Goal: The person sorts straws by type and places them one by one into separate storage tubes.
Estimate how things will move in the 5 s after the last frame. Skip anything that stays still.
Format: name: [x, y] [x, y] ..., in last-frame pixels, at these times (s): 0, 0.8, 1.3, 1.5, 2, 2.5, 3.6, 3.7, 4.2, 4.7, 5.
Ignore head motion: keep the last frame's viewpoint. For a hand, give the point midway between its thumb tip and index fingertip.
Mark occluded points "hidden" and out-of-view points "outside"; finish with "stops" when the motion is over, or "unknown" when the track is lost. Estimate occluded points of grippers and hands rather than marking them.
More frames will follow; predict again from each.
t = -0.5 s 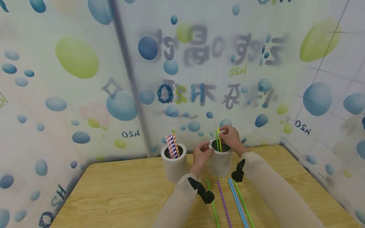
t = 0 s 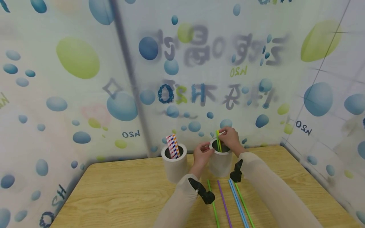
right hand: [217, 134] [217, 135] [220, 134] [221, 135] [228, 143] [232, 154] [235, 182] stops

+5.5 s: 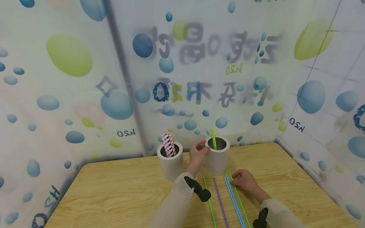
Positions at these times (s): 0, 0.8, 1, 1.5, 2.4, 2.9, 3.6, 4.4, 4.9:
green plastic straw: [240, 201] [243, 200] [243, 198] [243, 188] [235, 146] [225, 130] [220, 128] [218, 137] [217, 139]
right hand: [229, 181] [231, 180] [231, 178] [234, 165] [230, 124] [222, 111] [215, 110] [215, 128] [214, 133]

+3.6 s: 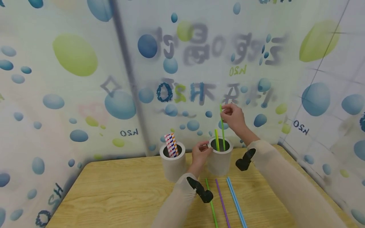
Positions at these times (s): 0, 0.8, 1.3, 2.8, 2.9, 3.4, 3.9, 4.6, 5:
green plastic straw: [223, 129] [221, 138] [219, 140] stops
right hand: [219, 111] [218, 129] [217, 134] [218, 136] [219, 137] [224, 141] [231, 153] [232, 176] [229, 181]

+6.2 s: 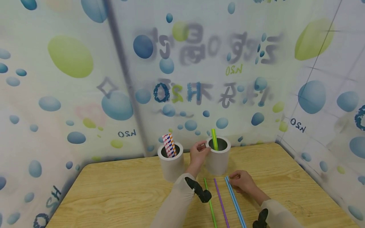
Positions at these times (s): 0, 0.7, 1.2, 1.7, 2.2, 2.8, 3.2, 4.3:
blue plastic straw: [236, 203] [237, 203] [239, 203] [239, 202] [241, 197] [239, 177] [237, 163] [225, 128]
right hand: [227, 180] [227, 180] [226, 181] [227, 181] [229, 174] [230, 153] [230, 138] [220, 107]

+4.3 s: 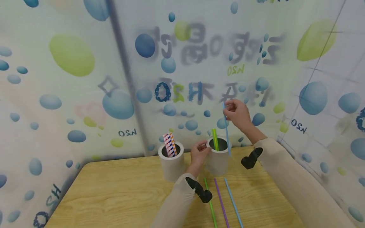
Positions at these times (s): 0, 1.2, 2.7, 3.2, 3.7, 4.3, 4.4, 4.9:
blue plastic straw: [226, 129] [223, 133] [219, 140] stops
right hand: [222, 107] [220, 118] [216, 133] [216, 134] [217, 134] [221, 138] [222, 139] [228, 148]

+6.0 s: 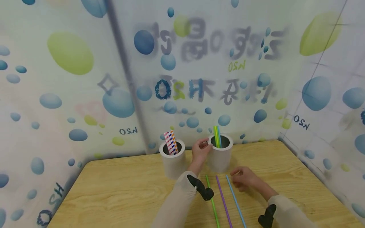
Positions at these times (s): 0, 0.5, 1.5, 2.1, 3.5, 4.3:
blue plastic straw: [236, 201] [236, 201] [238, 202] [239, 202] [239, 191] [241, 170]
right hand: [228, 178] [226, 181] [225, 182] [226, 183] [228, 167] [233, 143]

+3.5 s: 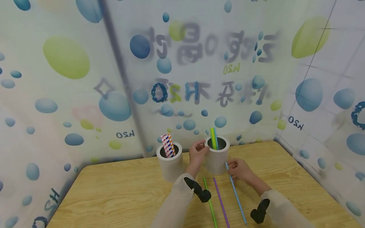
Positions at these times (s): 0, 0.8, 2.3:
blue plastic straw: [236, 192] [237, 170] [225, 121]
right hand: [225, 169] [229, 144] [223, 101]

